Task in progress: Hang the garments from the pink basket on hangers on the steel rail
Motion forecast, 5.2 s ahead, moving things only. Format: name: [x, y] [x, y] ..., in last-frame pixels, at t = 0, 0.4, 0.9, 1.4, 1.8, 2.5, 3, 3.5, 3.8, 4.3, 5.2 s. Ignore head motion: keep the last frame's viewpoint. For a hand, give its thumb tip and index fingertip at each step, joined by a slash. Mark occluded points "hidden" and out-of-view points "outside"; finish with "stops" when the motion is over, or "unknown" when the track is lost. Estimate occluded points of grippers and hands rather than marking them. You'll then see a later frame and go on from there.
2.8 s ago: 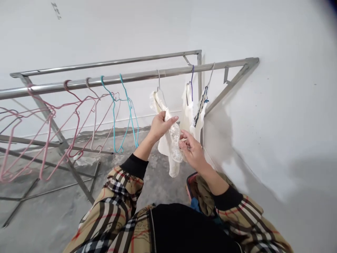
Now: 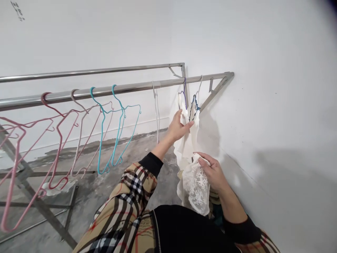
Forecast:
cream lace top: [196, 186] [195, 181] [185, 172] [187, 174] [189, 173] [187, 179] [215, 204] [243, 225] [243, 228] [238, 222] [286, 223]
plain cream garment: [183, 141] [184, 139] [179, 124] [179, 125] [180, 124] [172, 176] [190, 189] [213, 198] [216, 201] [211, 198] [241, 194]
white top with blue trim: [195, 123] [195, 123] [195, 123] [195, 123] [195, 123] [195, 123] [196, 124] [196, 128] [196, 118] [194, 130] [203, 181]
left hand: [193, 122]/[184, 111] [194, 121]/[184, 127] [191, 136]/[184, 140] [187, 143]/[183, 146] [188, 139]/[183, 140] [190, 152]/[186, 151] [200, 135]/[194, 122] [206, 116]/[200, 113] [203, 123]/[195, 126] [188, 136]/[194, 133] [200, 161]/[196, 159]
right hand: [197, 159]/[193, 155] [195, 146]/[194, 141] [186, 141]/[185, 140] [186, 137]/[187, 137] [189, 138]/[189, 138] [186, 145]/[187, 146] [204, 170]/[203, 170] [240, 191]/[235, 191] [240, 189]/[237, 190] [234, 183]/[231, 182] [277, 176]/[277, 174]

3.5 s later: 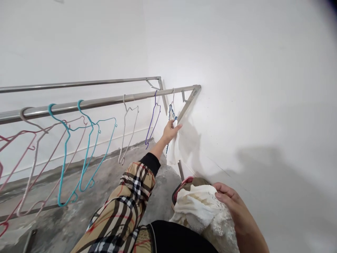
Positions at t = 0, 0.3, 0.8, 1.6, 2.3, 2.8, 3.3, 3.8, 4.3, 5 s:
cream lace top: [220, 226] [221, 229] [217, 225] [250, 212] [208, 218] hidden hidden hidden hidden hidden
plain cream garment: [194, 205] [197, 207] [193, 206] [216, 193] [193, 204] hidden hidden hidden hidden hidden
white top with blue trim: [173, 137] [172, 127] [172, 140] [189, 185] [175, 189] [156, 226] outside hidden hidden hidden
left hand: [182, 125]/[177, 122] [180, 131]/[173, 134] [168, 145]/[173, 142] [180, 169]/[177, 167] [175, 185]/[172, 183] [174, 226]/[171, 215] outside unknown
right hand: [213, 192]/[211, 193] [214, 190]/[213, 191] [209, 185]/[207, 184] [238, 172]/[238, 170] [196, 198]/[199, 203] [159, 209]/[160, 211] outside unknown

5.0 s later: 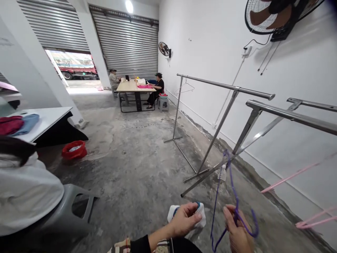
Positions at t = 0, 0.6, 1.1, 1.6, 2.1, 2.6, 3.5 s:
white top with blue trim: [187, 215] [224, 240] outside outside [247, 249] [212, 238] [196, 233]
purple wire hanger: [227, 200] [223, 214] [239, 241] [273, 249] outside outside outside
left hand: [202, 218]/[204, 215] outside/[233, 241] [210, 245]/[213, 240] [210, 234]/[210, 232] [227, 220]/[226, 222] [222, 219]/[217, 222] outside
right hand: [222, 208]/[225, 208] [229, 239]/[223, 233] outside outside outside outside outside

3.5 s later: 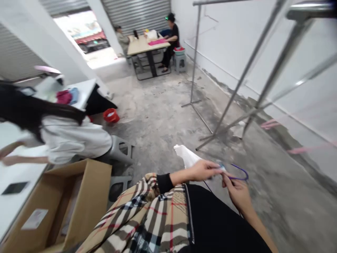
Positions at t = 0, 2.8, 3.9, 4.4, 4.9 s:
white top with blue trim: [191, 157] [163, 163] [183, 156] [189, 155] [195, 153]
purple wire hanger: [226, 176] [224, 159] [191, 152] [187, 150] [188, 145]
left hand: [221, 171]/[223, 171] [191, 159]/[196, 155] [172, 147]/[172, 142] [177, 149]/[176, 144] [179, 146]/[178, 140]
right hand: [224, 176]/[225, 186] [194, 162]/[195, 159] [233, 162]/[231, 160] [232, 169]/[234, 154] [230, 164]/[232, 152]

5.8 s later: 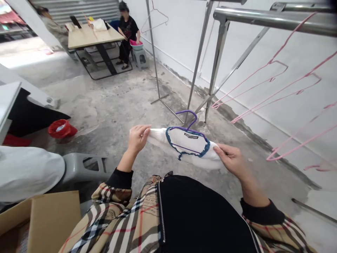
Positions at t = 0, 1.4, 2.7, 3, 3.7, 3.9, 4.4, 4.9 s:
white top with blue trim: [184, 148] [178, 147] [204, 107] [204, 106] [204, 104] [201, 88] stops
purple wire hanger: [187, 134] [182, 138] [225, 49] [233, 46] stops
light pink hanger: [255, 81] [255, 81] [255, 81] [255, 81] [255, 81] [255, 81] [261, 72] [232, 109]
left hand: [150, 130]/[151, 127] [170, 134]/[170, 133] [179, 129]/[180, 123] [182, 125]/[183, 119] [186, 123]/[187, 117] [183, 123]/[184, 118] [181, 124]/[182, 120] [197, 144]/[198, 142]
right hand: [214, 148]/[209, 147] [218, 152]/[213, 146] [211, 73]/[211, 69] unknown

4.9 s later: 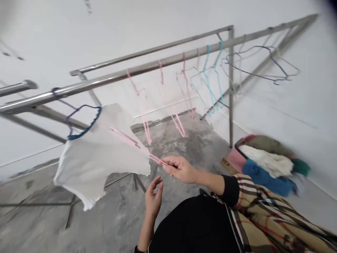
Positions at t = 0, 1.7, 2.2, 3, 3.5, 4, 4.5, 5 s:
cream lace top: [271, 163] [318, 132] outside [335, 111] [317, 128] [308, 149] [302, 175] [291, 163]
light pink hanger: [140, 146] outside outside outside outside outside [311, 140] [274, 172]
left hand: [162, 183]/[160, 178] [292, 151]/[286, 155] [310, 114]/[304, 117] outside [285, 144]/[268, 133] [228, 160]/[227, 157] [214, 159]/[211, 157] [212, 160]/[210, 156]
right hand: [164, 167]/[156, 166] outside outside [335, 111]/outside outside outside unknown

